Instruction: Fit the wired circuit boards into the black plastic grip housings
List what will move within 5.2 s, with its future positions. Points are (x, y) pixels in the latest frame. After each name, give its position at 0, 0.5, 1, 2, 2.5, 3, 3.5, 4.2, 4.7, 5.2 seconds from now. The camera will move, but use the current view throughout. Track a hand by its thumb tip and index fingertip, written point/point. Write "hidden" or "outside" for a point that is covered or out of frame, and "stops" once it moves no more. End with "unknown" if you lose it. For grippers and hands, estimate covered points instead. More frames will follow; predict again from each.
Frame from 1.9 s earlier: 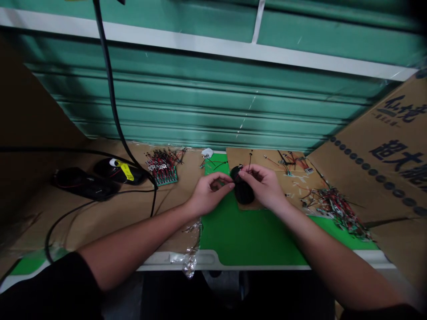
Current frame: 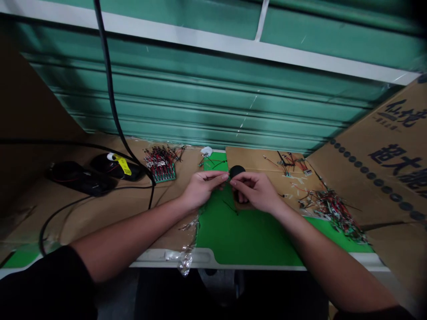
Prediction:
black plastic grip housing: (238, 182) (238, 182) (238, 182) (238, 182) (232, 186) (227, 183) (227, 185) (223, 191) stops
small circuit board with wires: (229, 178) (229, 175) (228, 175) (229, 174) (239, 170) (237, 172) (231, 179) (230, 185) stops
left hand: (231, 176)/(229, 175) (230, 177)/(229, 176) (229, 176)/(227, 175) (228, 174)/(227, 173) (235, 184)/(224, 178) (224, 190)/(225, 174) (220, 196)/(228, 185) (219, 194)/(224, 186) (220, 193)/(222, 187) (223, 195)/(227, 188)
right hand: (229, 182)/(230, 187) (237, 172)/(247, 163) (234, 186)/(238, 190) (230, 186)/(231, 170) (239, 174)/(238, 168) (238, 177)/(239, 170) (232, 184)/(230, 178) (233, 188)/(229, 182) stops

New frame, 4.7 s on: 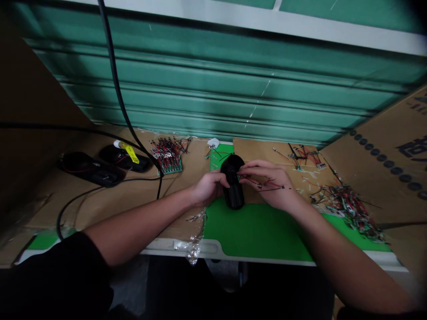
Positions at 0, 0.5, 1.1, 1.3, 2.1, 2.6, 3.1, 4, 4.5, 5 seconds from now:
black plastic grip housing: (233, 182) (234, 185) (233, 184) (233, 185) (233, 182) (230, 175) (229, 174) (233, 180) (239, 193) (239, 194)
small circuit board with wires: (239, 177) (240, 180) (237, 178) (239, 177) (237, 176) (229, 167) (230, 168) (234, 172) (240, 184) hidden
left hand: (228, 185)/(230, 179) (230, 187)/(235, 180) (230, 187)/(235, 180) (228, 186)/(234, 179) (227, 185)/(232, 174) (233, 170)/(233, 168) (228, 172)/(230, 168) (241, 181)/(237, 173) (247, 197)/(245, 176) (244, 185)/(243, 175)
right hand: (242, 180)/(237, 175) (243, 180)/(238, 177) (241, 179)/(235, 177) (241, 176)/(240, 175) (236, 177)/(239, 184) (243, 187)/(241, 169) (246, 183)/(243, 179) (254, 168)/(255, 172) (240, 172)/(246, 179) (239, 170)/(242, 176)

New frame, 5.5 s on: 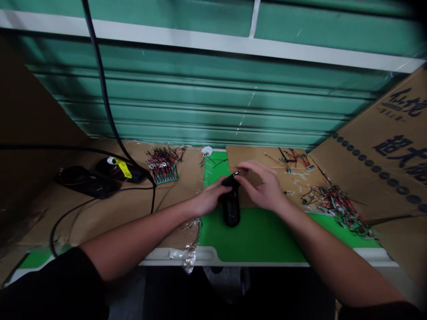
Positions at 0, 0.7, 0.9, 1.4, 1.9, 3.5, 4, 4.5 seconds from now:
right hand: (237, 177)/(235, 171) (235, 190)/(235, 189) (230, 192)/(231, 190) (238, 184)/(229, 181) (238, 182)/(233, 180) (227, 200)/(228, 199) (227, 197)/(229, 196) (226, 196)/(229, 197)

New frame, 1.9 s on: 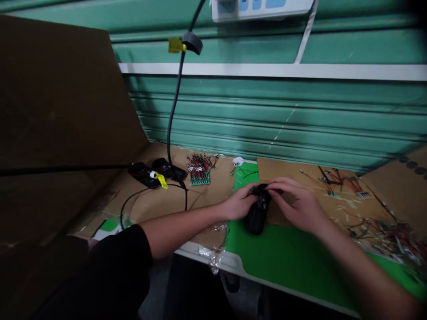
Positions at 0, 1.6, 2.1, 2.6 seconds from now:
right hand: (270, 194)/(265, 190) (259, 209)/(259, 208) (259, 206)/(260, 206) (258, 205)/(259, 207)

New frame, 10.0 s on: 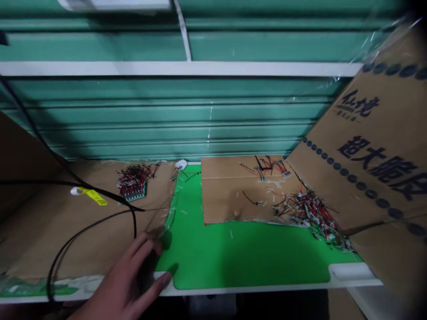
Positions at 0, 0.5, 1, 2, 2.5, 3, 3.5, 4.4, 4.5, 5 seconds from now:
black plastic grip housing: hidden hidden (228, 182) (189, 205) (182, 206) (182, 191) (179, 204) (177, 229) stops
black plastic grip housing: hidden hidden (223, 167) (210, 179) stops
black plastic grip housing: hidden hidden hidden hidden (213, 195) (231, 196) (212, 204) stops
left hand: (160, 273)/(162, 252) (104, 216)/(84, 203) (150, 167)/(142, 160) (185, 207)/(184, 196) (181, 197)/(179, 190) (182, 194)/(178, 188) (180, 197)/(178, 200) (174, 182)/(175, 181) (176, 185)/(177, 184) (177, 192)/(181, 187)

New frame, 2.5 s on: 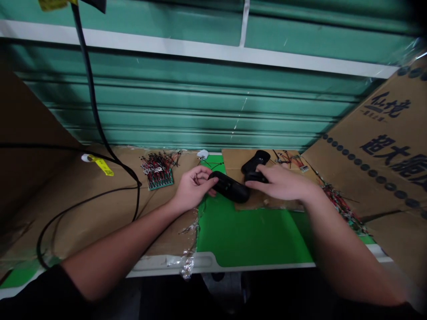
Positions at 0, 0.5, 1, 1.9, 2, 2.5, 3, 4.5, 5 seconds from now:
black plastic grip housing: (230, 188) (223, 174) (223, 186) (223, 209) stops
black plastic grip housing: (258, 179) (265, 182) (279, 181) stops
small circuit board with wires: hidden hidden hidden (205, 167) (210, 168) (215, 172) (218, 175) (219, 179) (220, 182)
left hand: (222, 180)/(213, 175) (218, 179)/(208, 173) (218, 181)/(212, 184) (206, 167)/(204, 167) (213, 169)/(209, 169) (219, 175)/(215, 171) (221, 177)/(218, 173) (220, 176)/(219, 174) (220, 180)/(221, 178)
right hand: (247, 184)/(257, 181) (264, 175)/(265, 174) (237, 186)/(222, 175) (232, 184)/(221, 175) (230, 180)/(224, 170) (232, 172)/(228, 174) (228, 180)/(225, 178) (225, 183)/(226, 189) (235, 173)/(236, 174)

